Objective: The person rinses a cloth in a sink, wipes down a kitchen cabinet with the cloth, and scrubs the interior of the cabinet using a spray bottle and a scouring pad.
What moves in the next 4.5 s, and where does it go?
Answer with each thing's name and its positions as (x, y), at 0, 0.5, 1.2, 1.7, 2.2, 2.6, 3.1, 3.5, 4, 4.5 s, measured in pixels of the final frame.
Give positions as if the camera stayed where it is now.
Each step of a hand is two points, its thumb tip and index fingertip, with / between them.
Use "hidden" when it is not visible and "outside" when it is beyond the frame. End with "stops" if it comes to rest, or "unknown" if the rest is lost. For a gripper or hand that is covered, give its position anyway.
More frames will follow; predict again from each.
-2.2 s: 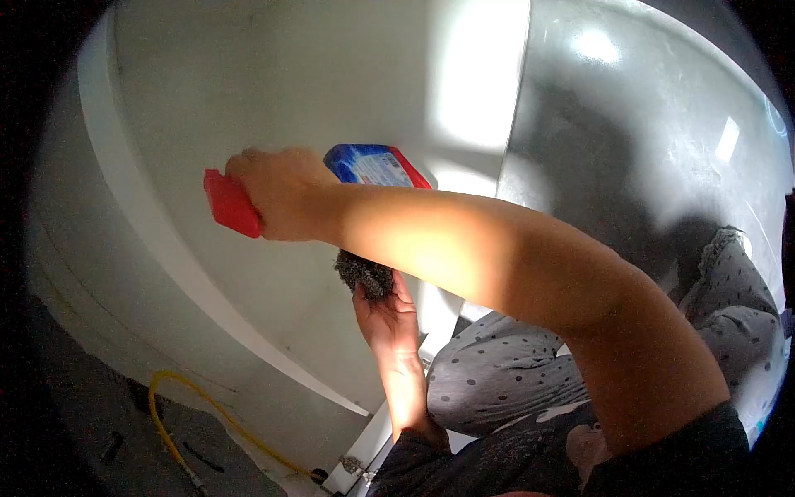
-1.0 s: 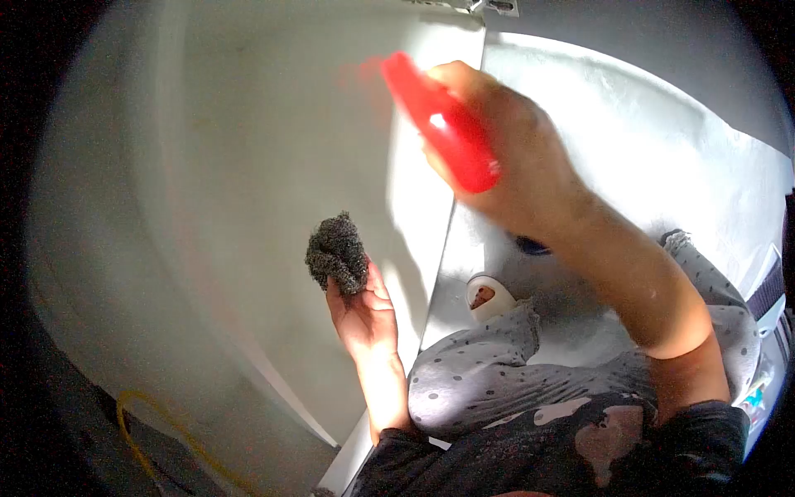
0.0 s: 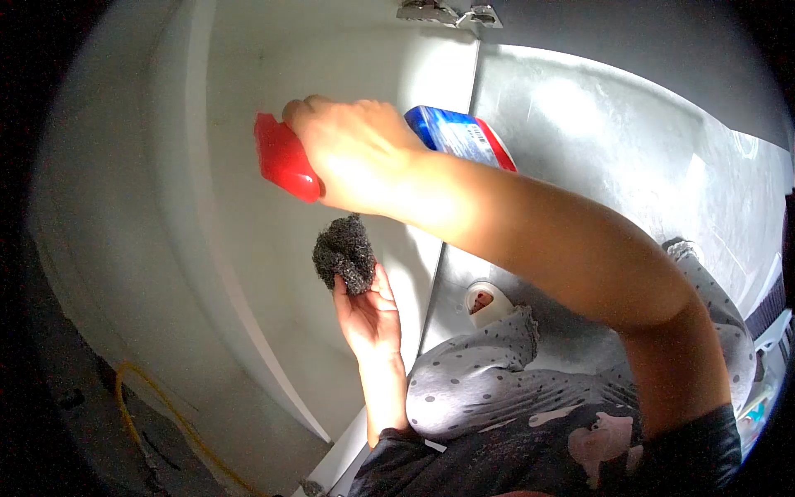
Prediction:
blue spray bottle with red trigger head: (404, 147) (424, 169) (641, 192) (643, 176) stops
steel wool scouring pad: (344, 255) (342, 249) (220, 63) (230, 43) (215, 47) (234, 35) (343, 12) (324, 18) (245, 45) (249, 35)
left hand: (338, 277)/(344, 256) (332, 267)/(340, 248) (220, 67)/(207, 70) (235, 46)/(221, 47) (233, 42)/(230, 41) (265, 31)/(248, 33) (364, 27)/(330, 8) (337, 27)/(303, 20) (255, 45)/(250, 39) (259, 40)/(248, 32)
right hand: (318, 167)/(309, 124) (359, 156)/(351, 104) (649, 188)/(670, 166) (652, 175)/(676, 158) (650, 174)/(672, 151) (657, 176)/(680, 148) (658, 173)/(682, 146) (659, 173)/(683, 146) (666, 177)/(693, 154) (661, 175)/(690, 151)

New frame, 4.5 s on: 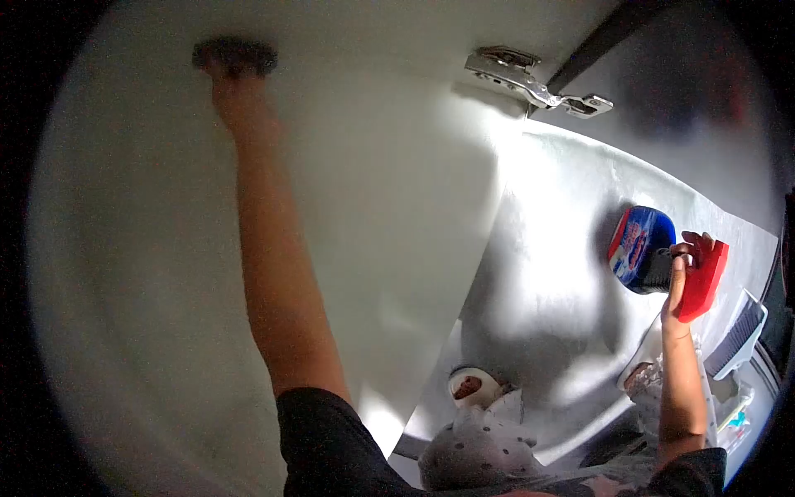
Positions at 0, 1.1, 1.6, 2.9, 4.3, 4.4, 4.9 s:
blue spray bottle with red trigger head: (658, 258) (659, 260) (657, 258) (651, 258) (625, 258) stops
steel wool scouring pad: (235, 56) (201, 61) (353, 77) (265, 91) (197, 184) (187, 185) (182, 234)
left hand: (245, 65)/(234, 52) (223, 52)/(190, 49) (390, 104)/(353, 70) (267, 102)/(257, 88) (210, 201)/(211, 173) (198, 203)/(199, 176) (194, 240)/(185, 219)
right hand: (678, 258)/(701, 232) (680, 259)/(701, 231) (680, 258)/(703, 231) (681, 257)/(703, 231) (658, 302)/(690, 286) (647, 309)/(681, 293) (608, 321)/(642, 297)

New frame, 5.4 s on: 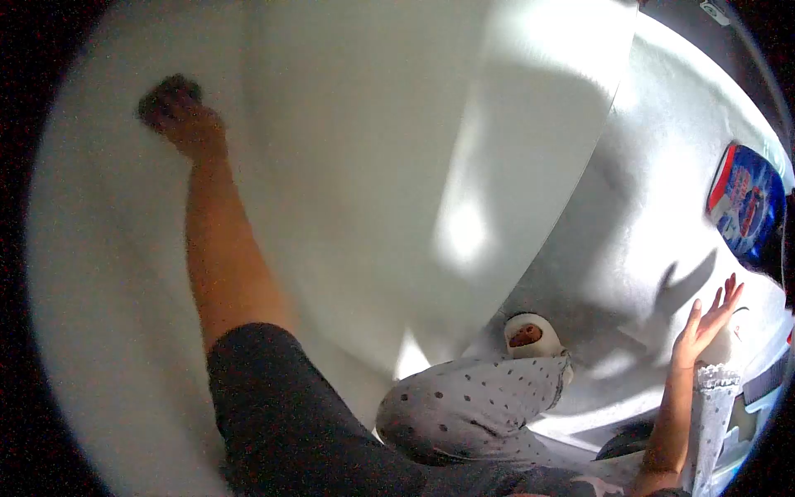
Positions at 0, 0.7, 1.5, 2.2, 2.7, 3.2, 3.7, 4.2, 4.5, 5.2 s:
blue spray bottle with red trigger head: (760, 224) (760, 224) (760, 224) (760, 224) (760, 224) (760, 224) (760, 224) (760, 224) (719, 217) (740, 232)
steel wool scouring pad: (169, 102) (204, 138) (184, 139) (212, 162) (221, 101) (226, 121) (281, 195) (422, 227) (462, 234) (411, 85)
left hand: (203, 117)/(189, 96) (223, 129)/(207, 119) (222, 145)/(204, 134) (224, 163)/(209, 146) (234, 102)/(228, 85) (223, 138)/(213, 123) (303, 202)/(286, 196) (432, 258)/(407, 237) (461, 268)/(440, 240) (431, 113)/(403, 106)
right hand: (701, 297)/(740, 284) (704, 293)/(742, 283) (704, 294)/(742, 283) (707, 293)/(744, 282) (702, 295)/(738, 283) (709, 295)/(742, 281) (715, 291)/(750, 278) (714, 280)/(750, 270) (710, 275)/(750, 251) unknown

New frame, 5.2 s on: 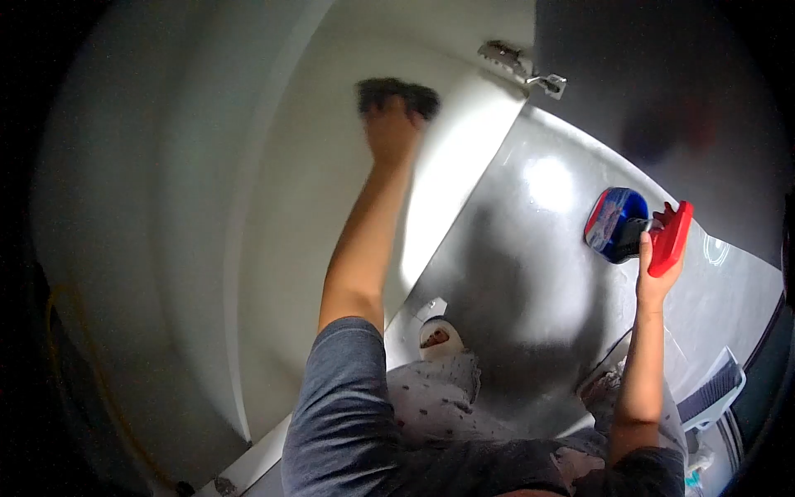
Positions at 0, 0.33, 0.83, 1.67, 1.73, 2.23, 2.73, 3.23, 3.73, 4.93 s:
blue spray bottle with red trigger head: (630, 230) (629, 233) (632, 237) (620, 250) (604, 256) (486, 228) (465, 249) (452, 264) (574, 282) (593, 281)
steel wool scouring pad: (397, 99) (356, 110) (412, 114) (386, 62) (359, 115) (309, 203) (311, 205) (309, 208) (346, 165) (337, 114)
left hand: (404, 119)/(387, 112) (368, 133)/(352, 121) (404, 126)/(398, 102) (393, 80)/(381, 59) (360, 134)/(351, 113) (311, 214)/(296, 203) (305, 216)/(292, 206) (306, 220)/(295, 208) (351, 172)/(346, 148) (360, 123)/(353, 105)
right hand: (646, 233)/(674, 211) (642, 221)/(673, 204) (643, 222)/(676, 205) (622, 224)/(633, 200) (596, 233)/(605, 203) (409, 195)/(410, 168) (383, 232)/(383, 202) (379, 249)/(373, 212) (539, 268)/(530, 230) (579, 258)/(581, 228)

